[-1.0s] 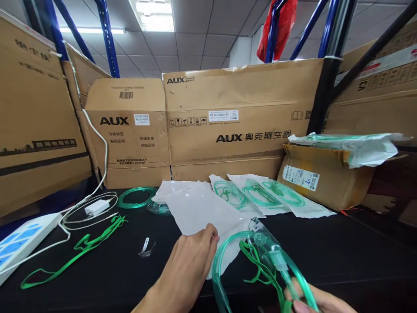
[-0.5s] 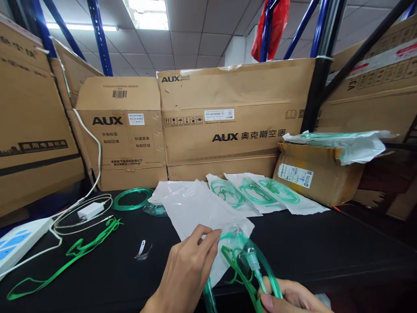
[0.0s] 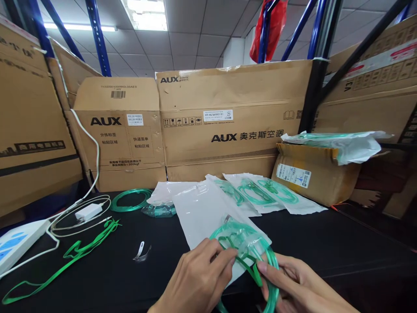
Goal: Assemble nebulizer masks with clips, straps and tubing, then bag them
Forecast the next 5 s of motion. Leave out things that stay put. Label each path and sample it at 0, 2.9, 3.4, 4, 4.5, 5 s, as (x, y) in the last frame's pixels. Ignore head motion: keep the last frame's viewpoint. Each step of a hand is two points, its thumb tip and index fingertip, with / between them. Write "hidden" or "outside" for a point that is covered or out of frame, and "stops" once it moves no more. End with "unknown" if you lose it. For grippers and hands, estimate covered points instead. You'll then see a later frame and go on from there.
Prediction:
assembled nebulizer mask with green tubing and strap: (242, 252) (272, 181) stops
white and clear packaging bag: (215, 222) (280, 185) stops
clear green nebulizer mask: (160, 210) (160, 210) (159, 211) (167, 225) (174, 232) (201, 235)
metal nose clip: (140, 250) (140, 250) (140, 250) (152, 244) (163, 238) hidden
right hand: (256, 258)/(263, 288) (164, 215)/(154, 208) (164, 218)/(158, 208) (167, 232)/(163, 224) (174, 224)/(171, 221) unknown

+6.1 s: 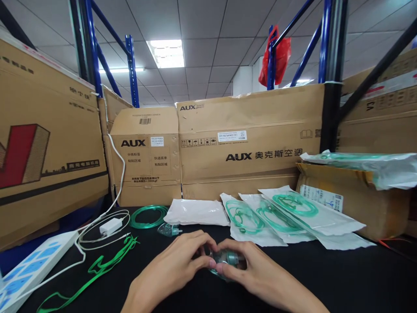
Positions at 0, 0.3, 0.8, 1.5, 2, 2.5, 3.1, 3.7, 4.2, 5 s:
clear green nebulizer mask: (224, 260) (224, 259) (225, 259) (226, 235) (220, 241) (222, 246) (223, 251) (222, 265) (224, 264) (222, 252)
metal nose clip: hidden hidden (212, 267) (212, 222) (215, 219) (217, 225) (216, 228) (218, 246) (219, 238) (218, 231)
left hand: (214, 262)/(219, 255) (215, 257)/(217, 253) (211, 253)/(214, 258) (212, 224)/(207, 230) (215, 219)/(217, 226) (214, 224)/(219, 235) (221, 230)/(221, 245) (218, 228)/(214, 257) (227, 240)/(224, 250) (218, 236)/(221, 235)
right hand: (214, 261)/(212, 258) (214, 259)/(212, 257) (216, 257)/(214, 258) (218, 239)/(215, 227) (221, 230)/(212, 221) (220, 233)/(205, 231) (223, 229)/(221, 231) (224, 240)/(227, 249) (224, 235)/(228, 240) (223, 241)/(223, 238)

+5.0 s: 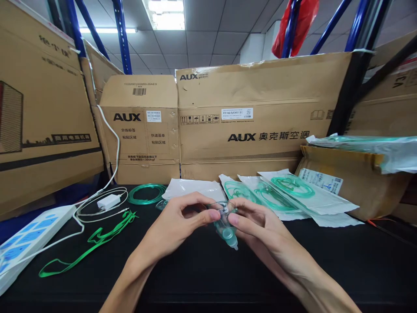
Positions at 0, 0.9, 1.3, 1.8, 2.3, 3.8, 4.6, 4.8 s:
metal nose clip: (223, 207) (224, 211) (225, 214) (224, 217) (227, 220) (230, 235) (228, 244) (228, 240)
left hand: (222, 212)/(224, 211) (223, 216)/(227, 212) (224, 216)/(225, 217) (223, 218)/(224, 220) (225, 221)/(225, 224) (227, 240)/(228, 235) (222, 235)/(224, 237) (222, 234)/(222, 234)
right hand: (228, 217)/(227, 213) (225, 215)/(228, 214) (226, 217)/(226, 219) (224, 222)/(226, 223) (225, 227)/(229, 227) (227, 241)/(233, 240) (227, 239)/(230, 247) (226, 238)/(231, 245)

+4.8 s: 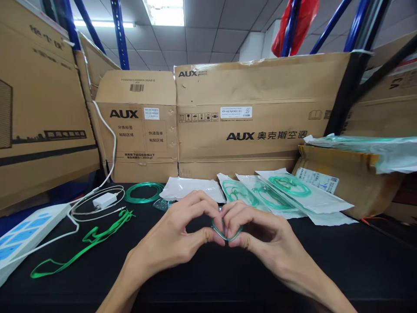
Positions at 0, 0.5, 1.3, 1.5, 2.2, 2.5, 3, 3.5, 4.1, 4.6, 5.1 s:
clear green nebulizer mask: (227, 227) (231, 225) (235, 224) (234, 224) (233, 219) (232, 220) (225, 222) (221, 222) (220, 228) (219, 233) (222, 236)
metal nose clip: (227, 239) (230, 237) (231, 234) (231, 235) (231, 234) (231, 233) (225, 231) (223, 237) (222, 246) (221, 250) (224, 255)
left hand: (220, 233)/(221, 234) (216, 229)/(230, 233) (211, 223)/(228, 222) (210, 222)/(227, 220) (212, 223)/(228, 220) (219, 237)/(224, 223) (223, 240)/(228, 228) (223, 241)/(227, 238) (216, 240)/(225, 245) (213, 246)/(221, 249) (214, 247)/(225, 257)
right hand: (225, 237)/(230, 244) (229, 238)/(238, 238) (236, 231)/(225, 229) (236, 232)/(224, 235) (234, 233)/(224, 235) (234, 232)/(229, 217) (235, 227)/(224, 217) (234, 228)/(233, 237) (236, 240)/(228, 246) (235, 245)/(221, 249) (237, 250)/(228, 258)

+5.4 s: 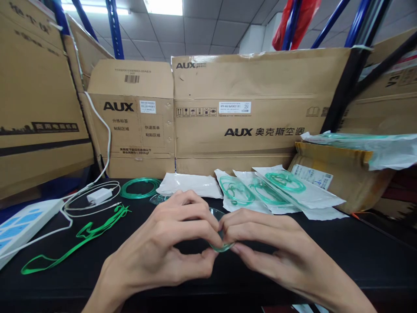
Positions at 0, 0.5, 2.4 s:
metal nose clip: (223, 249) (219, 238) (216, 239)
left hand: (211, 241)/(221, 250) (213, 239)/(221, 238) (199, 279)/(207, 224)
right hand: (232, 245)/(224, 248) (231, 237)/(225, 239) (219, 247)/(221, 249)

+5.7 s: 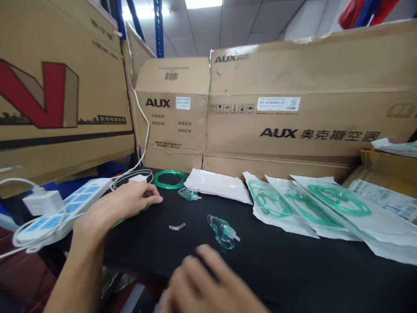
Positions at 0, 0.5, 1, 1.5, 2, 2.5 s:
green elastic strap: (145, 207) (148, 200) (149, 151) (243, 218) (237, 233) (235, 235)
left hand: (163, 198)/(159, 202) (140, 206)/(143, 206) (149, 147)/(149, 147) (230, 213)/(231, 218) (227, 224)/(229, 230) (210, 220)/(212, 227)

